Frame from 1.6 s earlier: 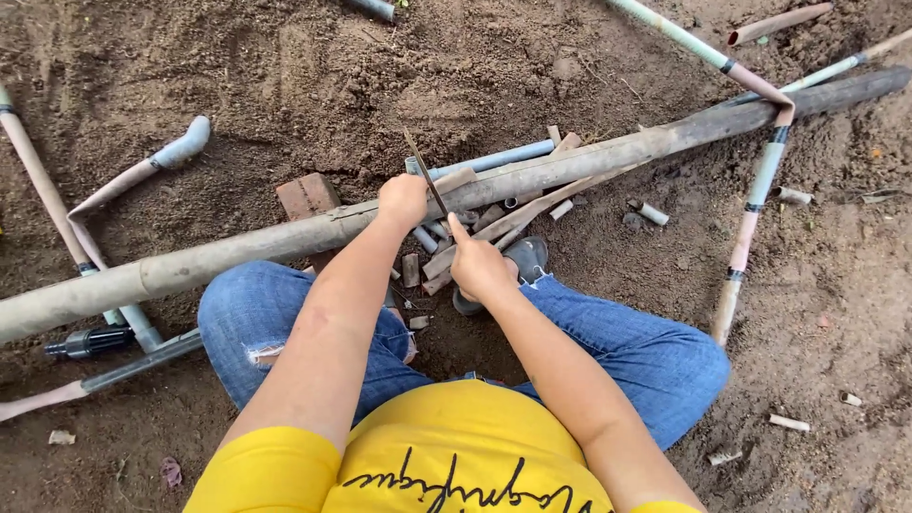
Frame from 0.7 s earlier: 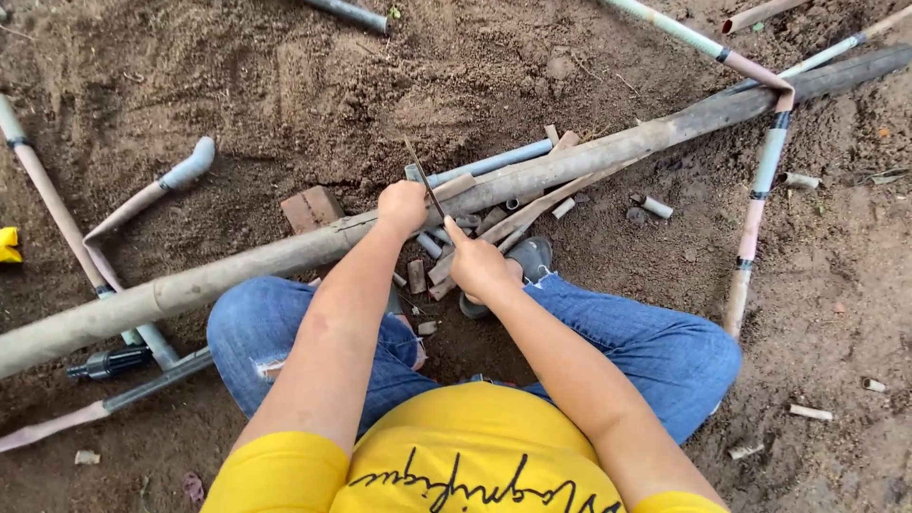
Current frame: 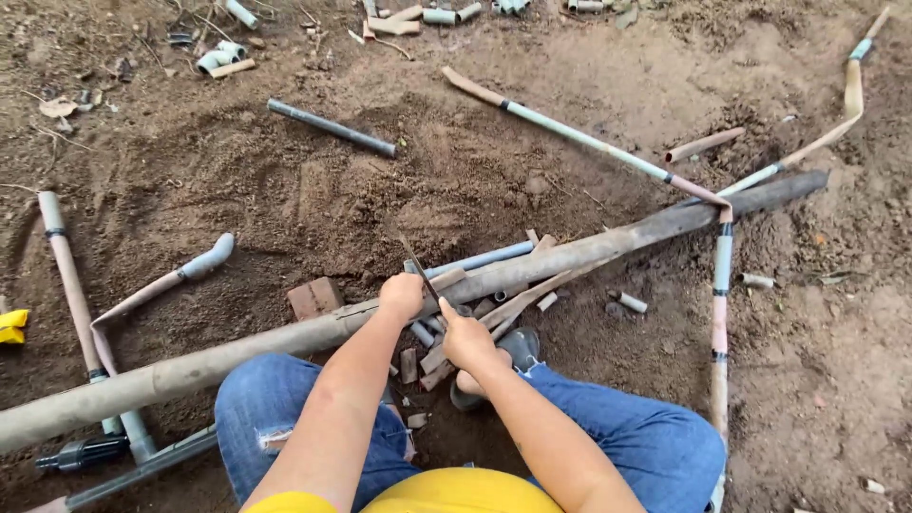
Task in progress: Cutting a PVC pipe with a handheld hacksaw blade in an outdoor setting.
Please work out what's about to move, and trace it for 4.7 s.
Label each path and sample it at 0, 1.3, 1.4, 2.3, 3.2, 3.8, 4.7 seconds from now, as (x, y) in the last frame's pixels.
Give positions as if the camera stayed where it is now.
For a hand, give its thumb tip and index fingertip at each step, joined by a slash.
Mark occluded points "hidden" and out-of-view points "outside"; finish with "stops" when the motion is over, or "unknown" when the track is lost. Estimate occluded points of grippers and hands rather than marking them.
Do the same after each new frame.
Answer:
hacksaw blade with taped handle: (425, 279) (428, 274) (433, 284) (440, 291) (432, 284) stops
right hand: (454, 331)/(447, 301) (456, 335)/(448, 303) (458, 339)/(451, 308) (469, 352)/(463, 317) (463, 344)/(454, 312) stops

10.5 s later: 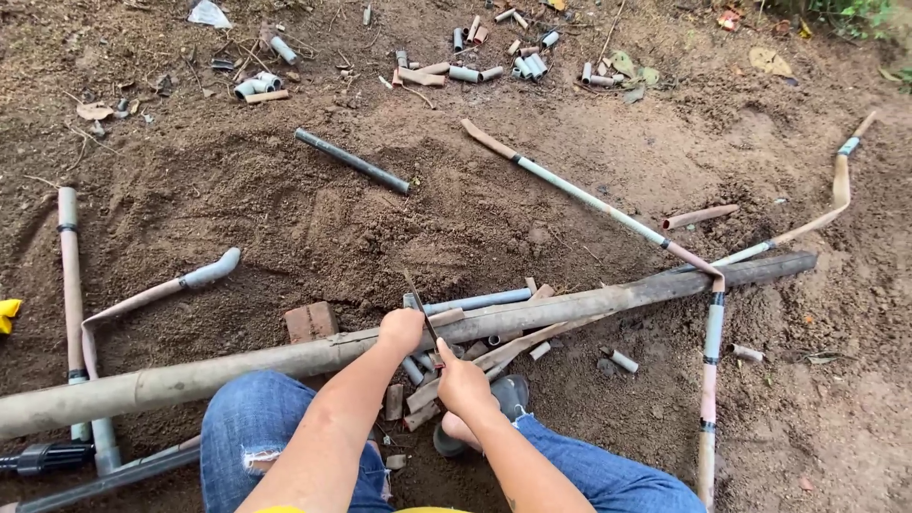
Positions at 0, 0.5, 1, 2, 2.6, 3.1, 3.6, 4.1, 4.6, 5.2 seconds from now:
right hand: (449, 371)/(442, 340) (449, 373)/(439, 341) (453, 372)/(445, 342) (455, 394)/(454, 353) (456, 400)/(458, 358) (457, 413)/(449, 357) (448, 376)/(442, 344) (442, 375)/(433, 340) (457, 396)/(445, 354) (452, 386)/(446, 351)

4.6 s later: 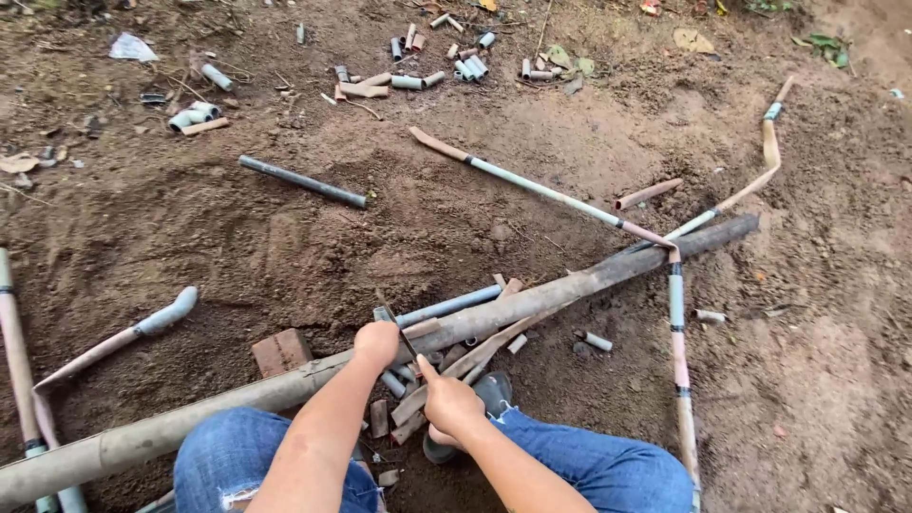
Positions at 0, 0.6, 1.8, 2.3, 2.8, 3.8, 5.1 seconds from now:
hacksaw blade with taped handle: (403, 336) (400, 333) (405, 341) (405, 337) (407, 335) (442, 286) (408, 287)
short pinkish-beige PVC pipe: (415, 332) (413, 330) (415, 330) (421, 336) (420, 334) (384, 249) (407, 260)
left hand: (388, 337)/(386, 342) (392, 339)/(390, 344) (393, 339)/(393, 343) (395, 344)/(395, 348) (399, 346)/(396, 348) (365, 261)/(356, 254) (405, 273)/(370, 280)
right hand: (440, 397)/(423, 358) (434, 389)/(424, 356) (438, 399)/(427, 364) (438, 392)/(426, 357) (443, 394)/(434, 357) (456, 422)/(480, 359) (443, 402)/(433, 366)

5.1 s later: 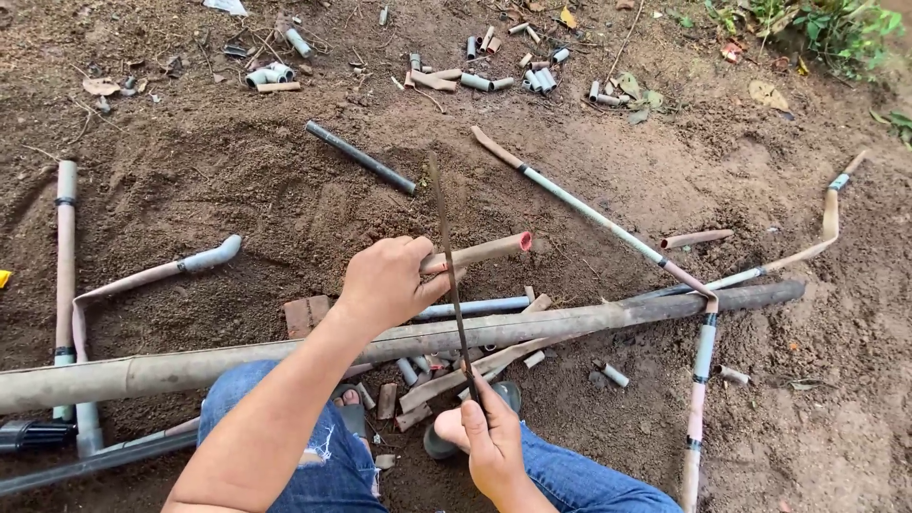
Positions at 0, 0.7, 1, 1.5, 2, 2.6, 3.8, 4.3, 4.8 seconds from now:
hacksaw blade with taped handle: (453, 285) (436, 286) (462, 282) (465, 327) (443, 346) (432, 341) (431, 326) (428, 339) (431, 343)
short pinkish-beige PVC pipe: (459, 258) (431, 249) (439, 275) (415, 314) (434, 345) (439, 336) (444, 333) (439, 345) (441, 341)
left hand: (454, 271)/(419, 271) (424, 263)/(396, 265) (423, 285)/(416, 283) (405, 318)/(406, 315) (415, 354)/(418, 349) (415, 342)/(412, 347) stops
right hand: (469, 405)/(463, 367) (460, 406)/(454, 371) (465, 392)/(470, 345) (473, 398)/(481, 367) (466, 416)/(468, 382) (454, 408)/(453, 373) (455, 386)/(452, 354) (453, 397)/(451, 364) (452, 402)/(450, 368)

